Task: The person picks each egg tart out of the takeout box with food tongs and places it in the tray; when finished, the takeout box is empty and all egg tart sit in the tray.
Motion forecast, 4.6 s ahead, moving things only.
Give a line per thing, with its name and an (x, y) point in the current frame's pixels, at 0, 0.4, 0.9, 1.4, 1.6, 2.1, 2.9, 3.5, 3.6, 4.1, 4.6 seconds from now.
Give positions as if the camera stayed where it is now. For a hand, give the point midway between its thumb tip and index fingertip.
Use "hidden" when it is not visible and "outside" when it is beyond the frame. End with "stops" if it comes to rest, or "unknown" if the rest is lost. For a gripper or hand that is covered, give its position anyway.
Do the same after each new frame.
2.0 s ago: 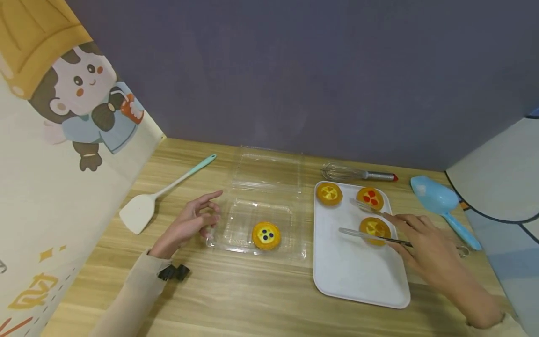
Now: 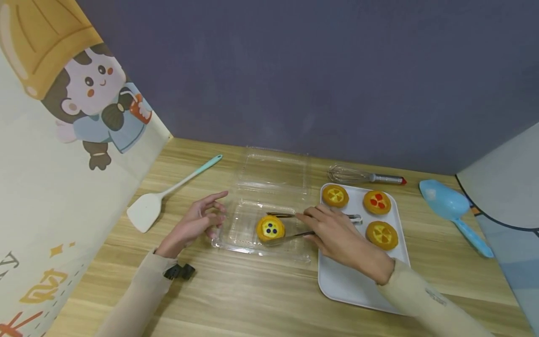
egg tart with three dark blueberries: (270, 230) (269, 227) (268, 226) (268, 224) (268, 222) (293, 210) (347, 220) (338, 226) stops
metal food tongs: (312, 226) (308, 223) (307, 223) (307, 223) (309, 223) (345, 222) (396, 238) (384, 240) (384, 240) (384, 239) (390, 241)
right hand: (301, 228) (299, 225) (298, 224) (298, 225) (299, 225) (330, 221) (385, 236) (374, 243) (374, 242) (373, 241) (381, 241)

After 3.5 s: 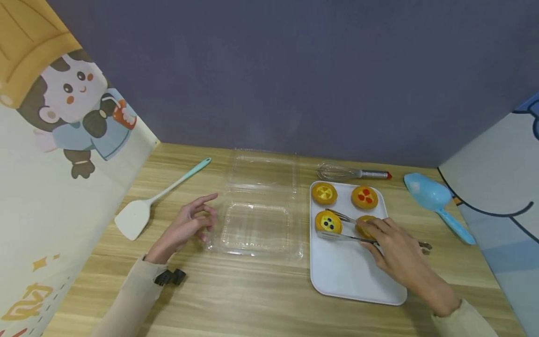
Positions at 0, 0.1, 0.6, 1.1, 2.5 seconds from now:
metal food tongs: (372, 234) (372, 234) (372, 233) (378, 235) (433, 241)
right hand: (363, 237) (363, 236) (362, 235) (370, 235) (438, 243)

